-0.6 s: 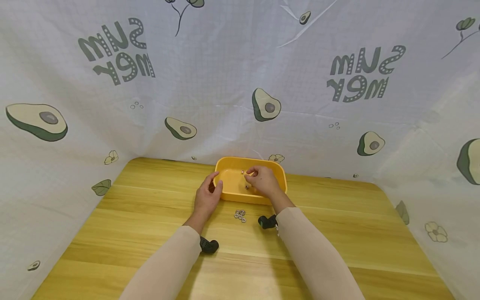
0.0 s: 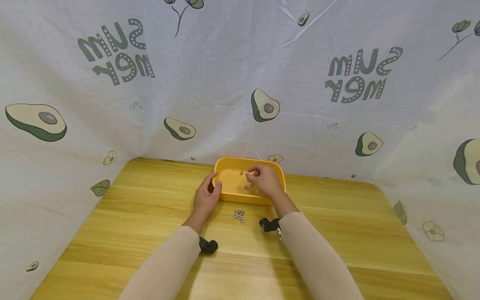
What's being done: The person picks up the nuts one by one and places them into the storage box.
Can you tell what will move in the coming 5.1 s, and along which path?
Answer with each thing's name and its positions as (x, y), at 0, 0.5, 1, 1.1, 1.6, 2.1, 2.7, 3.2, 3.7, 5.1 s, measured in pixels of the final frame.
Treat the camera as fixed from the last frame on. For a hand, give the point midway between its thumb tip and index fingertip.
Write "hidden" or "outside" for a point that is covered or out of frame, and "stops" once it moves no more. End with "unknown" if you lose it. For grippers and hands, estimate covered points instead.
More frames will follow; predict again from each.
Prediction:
small silver hex nut: (242, 221) (242, 221) (242, 221) (242, 221) (242, 221) (242, 221) (242, 220) (242, 219) (243, 218) (249, 207)
right hand: (255, 175) (255, 178) (250, 191) (250, 193) (249, 207) (250, 218) (251, 221) (251, 223) (251, 224) (258, 212)

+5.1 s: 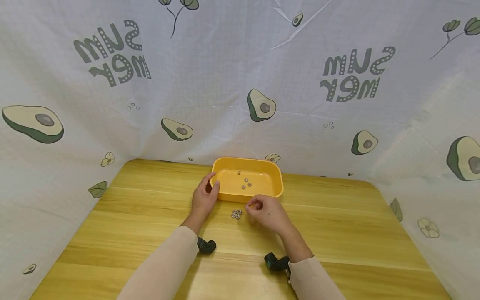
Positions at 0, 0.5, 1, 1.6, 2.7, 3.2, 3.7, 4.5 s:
small silver hex nut: (247, 207) (248, 196) (249, 189) (246, 181) (249, 179) (250, 182) stops
right hand: (256, 211) (257, 201) (258, 192) (256, 184) (258, 180) (257, 180) (257, 172) (248, 194)

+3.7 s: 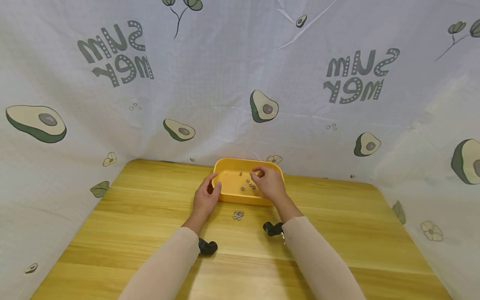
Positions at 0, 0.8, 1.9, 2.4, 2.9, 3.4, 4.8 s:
right hand: (259, 174) (250, 196) (249, 215) (248, 218) (250, 219) (250, 219) (251, 213)

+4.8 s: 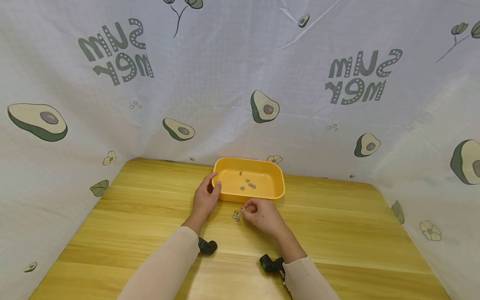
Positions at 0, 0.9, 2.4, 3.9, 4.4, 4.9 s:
small silver hex nut: (243, 208) (243, 207) (244, 180) (246, 192) stops
right hand: (251, 213) (251, 212) (252, 181) (253, 173) (251, 177) (249, 198)

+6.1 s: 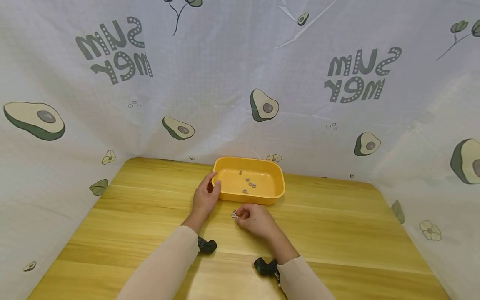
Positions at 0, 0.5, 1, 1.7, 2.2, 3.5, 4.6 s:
small silver hex nut: (236, 217) (237, 217) (242, 212) (251, 196) (251, 186) (245, 181) (241, 191)
right hand: (244, 221) (246, 223) (250, 216) (259, 200) (260, 191) (253, 182) (253, 182)

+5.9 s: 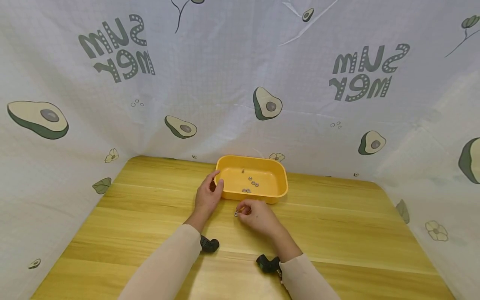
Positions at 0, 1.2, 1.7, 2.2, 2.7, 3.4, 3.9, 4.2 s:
small silver hex nut: (236, 215) (236, 216) (237, 217) (240, 213) (244, 205) (250, 185) stops
right hand: (245, 215) (244, 220) (244, 221) (247, 218) (252, 210) (258, 189) (259, 185) (258, 185)

